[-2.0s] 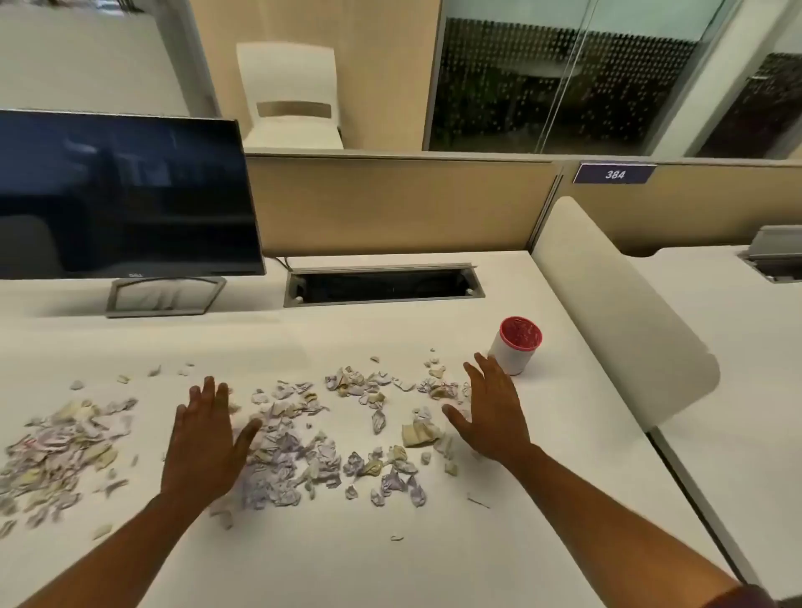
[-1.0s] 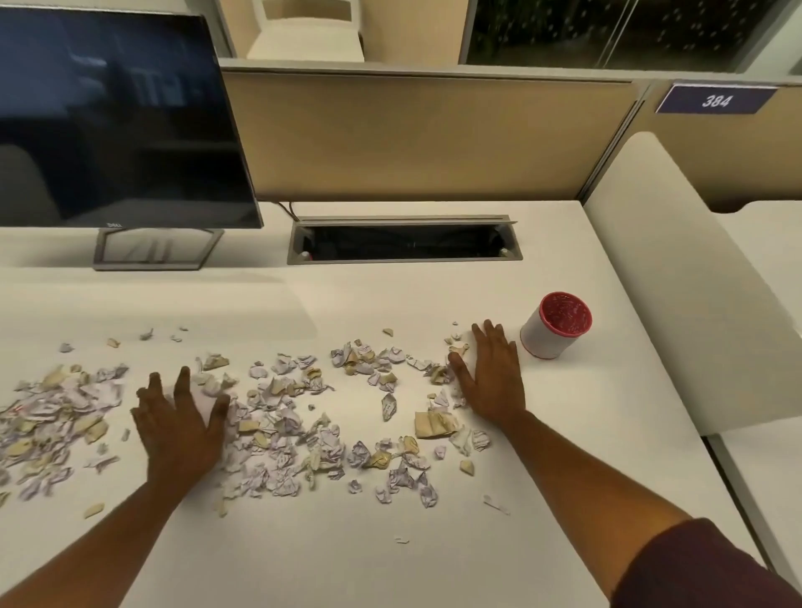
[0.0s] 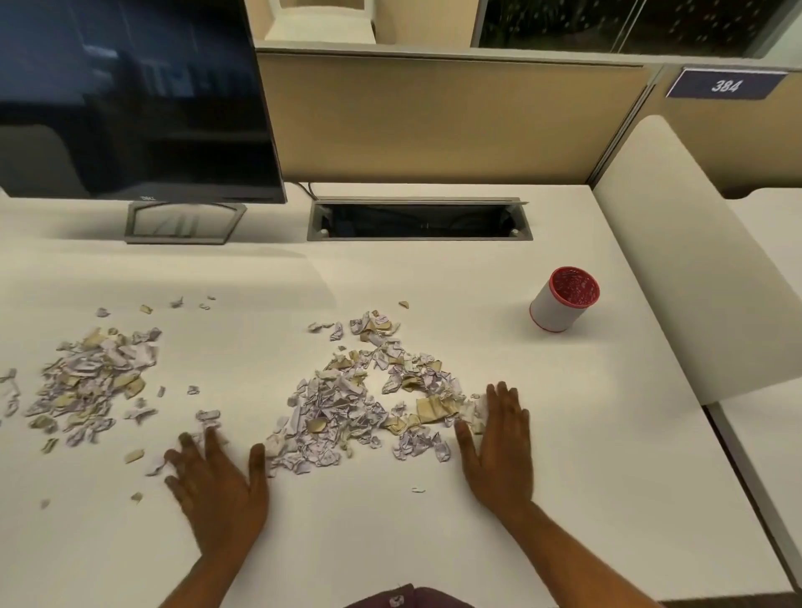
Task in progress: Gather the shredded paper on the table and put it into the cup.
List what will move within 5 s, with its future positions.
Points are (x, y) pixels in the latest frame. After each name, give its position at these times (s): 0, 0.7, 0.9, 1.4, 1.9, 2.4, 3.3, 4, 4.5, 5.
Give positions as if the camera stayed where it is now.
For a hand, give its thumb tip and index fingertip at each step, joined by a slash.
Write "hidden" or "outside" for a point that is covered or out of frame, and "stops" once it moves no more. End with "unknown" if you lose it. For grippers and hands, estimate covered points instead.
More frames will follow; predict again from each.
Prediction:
bunch of shredded paper: (366, 404) (364, 401) (364, 398) (363, 428) (362, 428) (364, 431) (362, 417) (419, 386) (523, 322) (552, 292)
left hand: (255, 450)/(212, 439) (279, 370)/(244, 353) (301, 353)/(272, 325) (342, 384)/(344, 350) (338, 451)/(326, 394) (332, 496)/(297, 398) (370, 452)/(355, 396) (401, 402)/(407, 388) (492, 344)/(506, 337) (541, 305)/(552, 296)
right hand: (465, 421)/(493, 388) (411, 334)/(435, 310) (381, 323)/(407, 296) (354, 370)/(345, 347) (377, 404)/(384, 374) (380, 501)/(421, 401) (375, 433)/(366, 399) (447, 385)/(440, 372) (558, 314)/(553, 300) (572, 281)/(565, 271)

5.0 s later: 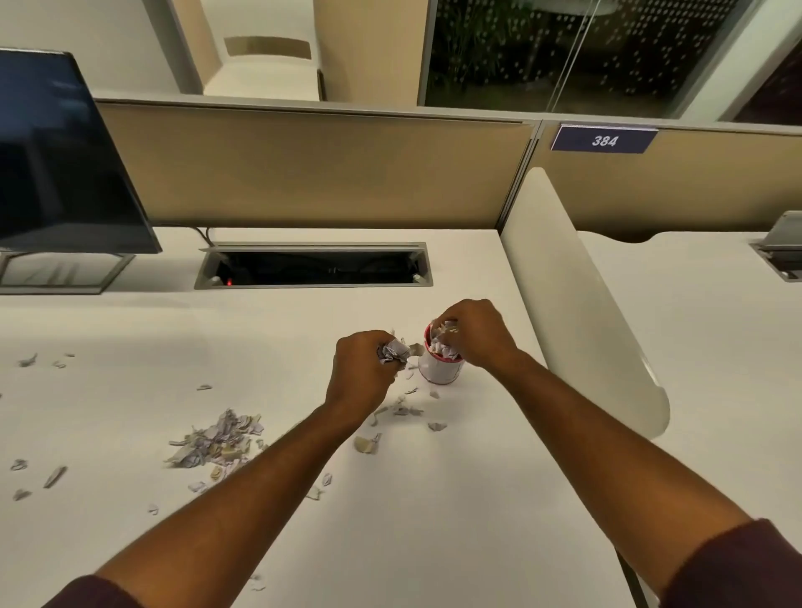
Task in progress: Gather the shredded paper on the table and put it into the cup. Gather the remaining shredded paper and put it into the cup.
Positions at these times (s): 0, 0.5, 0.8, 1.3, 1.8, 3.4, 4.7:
white cup with red rim: (440, 359) (440, 359) (440, 359) (440, 359) (447, 347) (453, 335) (453, 335)
bunch of shredded paper: (419, 347) (424, 339) (448, 336) (454, 342) (449, 342) (459, 326) (459, 326)
small bunch of shredded paper: (218, 443) (218, 443) (218, 443) (218, 443) (218, 443) (218, 443) (204, 526)
left hand: (398, 363)/(406, 355) (412, 343)/(411, 331) (449, 338)/(442, 323) (442, 332)/(448, 307) (462, 367)/(438, 320) (367, 344)/(355, 325) (191, 500)/(195, 446)
right hand: (443, 335)/(439, 324) (461, 335)/(440, 325) (470, 318)/(463, 313) (480, 327)/(467, 323) (480, 353)/(473, 337) (335, 414)/(345, 382) (197, 487)/(216, 443)

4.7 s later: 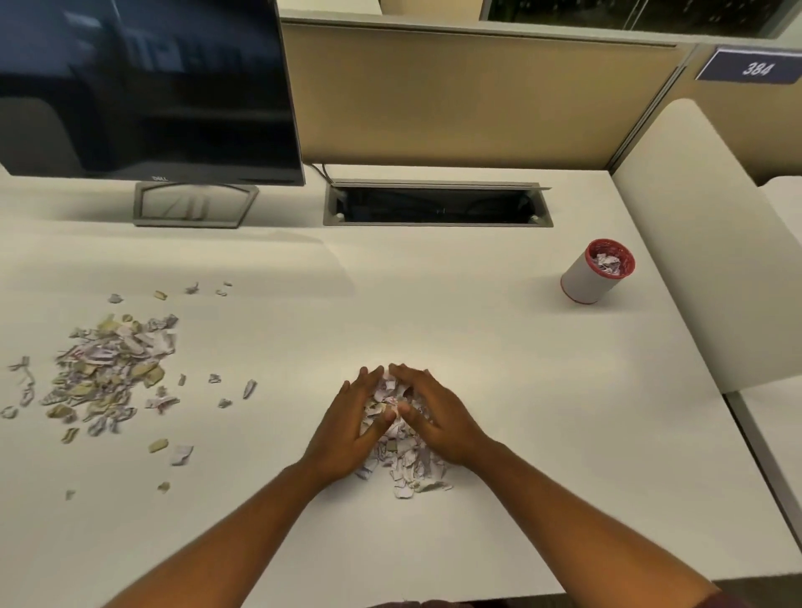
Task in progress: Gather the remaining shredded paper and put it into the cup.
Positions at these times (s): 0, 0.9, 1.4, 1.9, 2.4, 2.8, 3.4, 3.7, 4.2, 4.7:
small bunch of shredded paper: (399, 432) (392, 419) (396, 419) (401, 407) (429, 389) (488, 364) (547, 301) (535, 303) (555, 294) (553, 310)
left hand: (392, 409)/(382, 364) (393, 451)/(388, 362) (393, 430)/(424, 380) (387, 411)/(394, 405) (405, 395)/(410, 388) (463, 364)/(463, 357) (553, 297)/(552, 300) (549, 299)/(552, 301) (549, 296)/(552, 295) (552, 309)/(553, 311)
right hand: (399, 398)/(398, 363) (386, 463)/(398, 386) (411, 435)/(393, 412) (423, 423)/(407, 404) (437, 383)/(439, 373) (487, 367)/(485, 358) (610, 257)/(610, 246) (604, 262)/(596, 252) (602, 265)/(585, 267) (617, 263)/(587, 260)

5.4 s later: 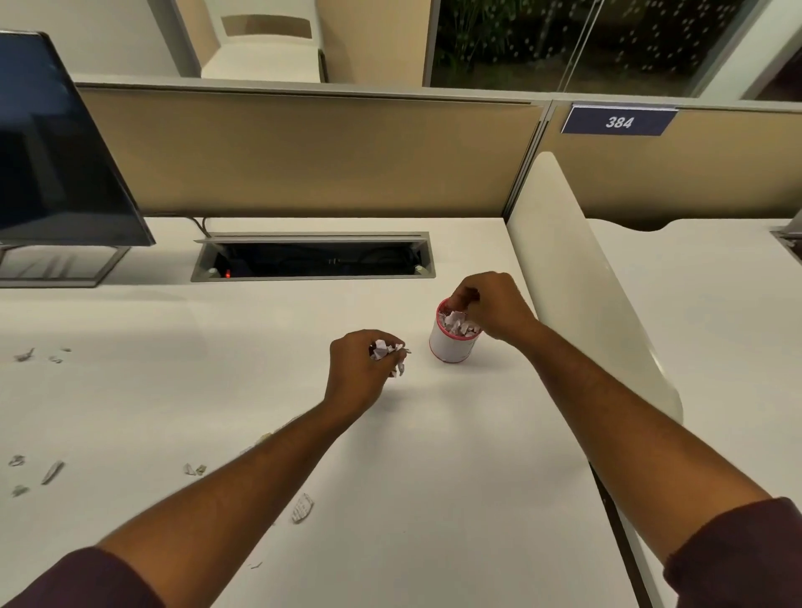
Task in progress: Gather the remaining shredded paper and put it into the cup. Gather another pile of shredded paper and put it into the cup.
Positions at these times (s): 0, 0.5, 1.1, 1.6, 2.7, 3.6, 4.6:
small bunch of shredded paper: (390, 355) (458, 304) (466, 315) (454, 320) (456, 326) (463, 319) (463, 319)
left hand: (401, 351)/(401, 352) (465, 300)/(461, 294) (452, 314)/(466, 280) (439, 322)/(436, 284) (454, 351)/(453, 304) (327, 374)/(324, 348) (144, 496)/(153, 447)
right hand: (481, 308)/(454, 308) (495, 291)/(488, 288) (503, 305)/(487, 293) (473, 336)/(452, 302) (460, 317)/(452, 304) (432, 354)/(413, 350) (148, 511)/(186, 451)

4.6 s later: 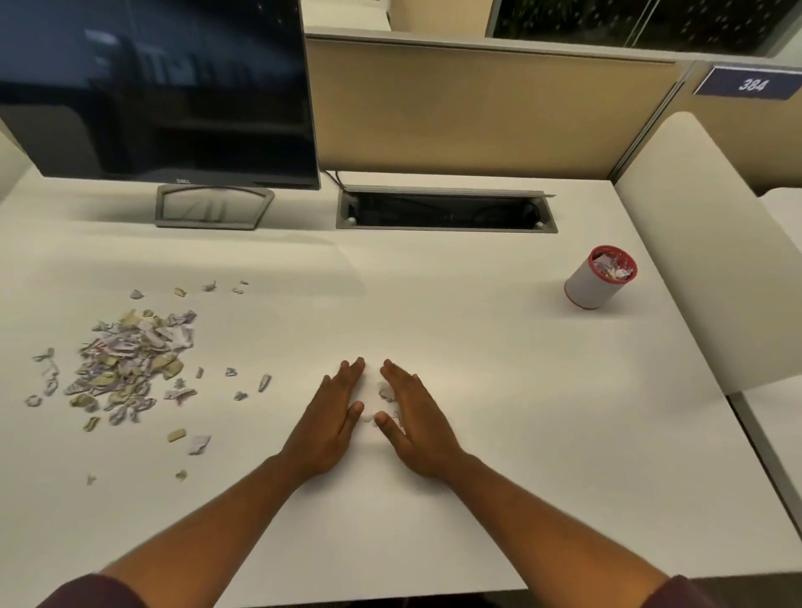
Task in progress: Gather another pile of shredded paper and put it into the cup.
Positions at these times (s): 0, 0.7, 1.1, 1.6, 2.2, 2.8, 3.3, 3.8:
bunch of white and yellow paper scraps: (130, 360) (130, 360) (130, 360) (130, 360) (161, 370) (178, 399) (205, 420) (201, 428)
left hand: (359, 401)/(360, 362) (326, 406)/(319, 368) (234, 389)/(223, 351) (48, 365)/(11, 348) (86, 306)/(86, 284) (118, 366)/(131, 336) (109, 378)/(102, 346) (118, 424)/(102, 386)
right hand: (376, 410)/(388, 366) (376, 420)/(416, 381) (312, 405)/(356, 366) (210, 335)/(264, 309) (161, 275)/(180, 260) (146, 357)/(134, 355) (202, 320)/(198, 313) (191, 393)/(190, 365)

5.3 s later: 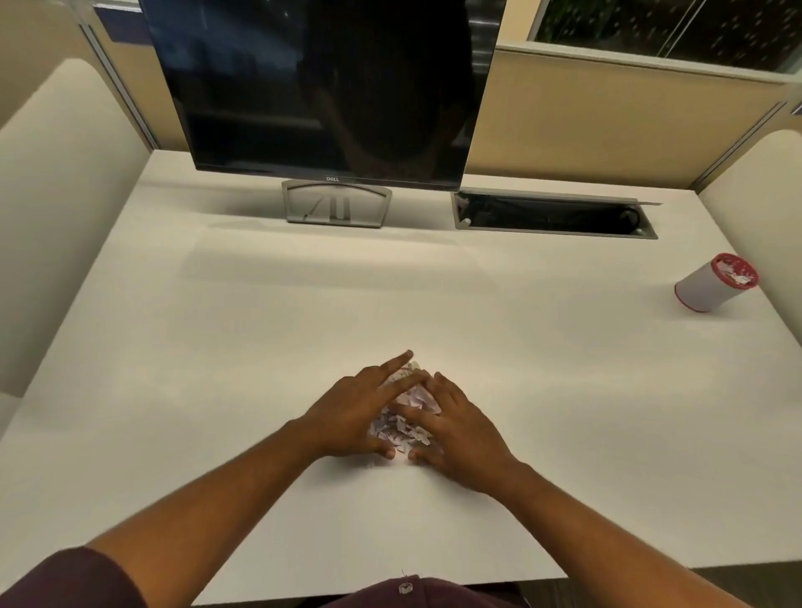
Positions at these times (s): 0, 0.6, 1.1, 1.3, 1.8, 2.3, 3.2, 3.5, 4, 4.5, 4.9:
bunch of white and yellow paper scraps: (406, 414) (415, 405) (430, 381) (448, 371) (561, 347) (676, 311) (692, 263) (677, 264) (687, 265) (685, 262) (720, 257)
left hand: (399, 455)/(419, 368) (397, 402)/(404, 397) (393, 392)/(407, 379) (420, 375)/(429, 358) (566, 338)/(555, 338) (676, 306)/(678, 302) (721, 259)/(712, 264) (703, 262)/(698, 260) (699, 267)/(694, 261) (696, 263)/(692, 259) (719, 260)/(725, 255)
right hand: (405, 453)/(394, 401) (433, 418)/(418, 397) (447, 386)/(448, 375) (469, 375)/(465, 366) (591, 347)/(575, 344) (707, 312)/(688, 308) (727, 274)/(714, 271) (712, 274)/(706, 273) (743, 274)/(714, 264) (733, 273)/(715, 270) (755, 256)/(739, 253)

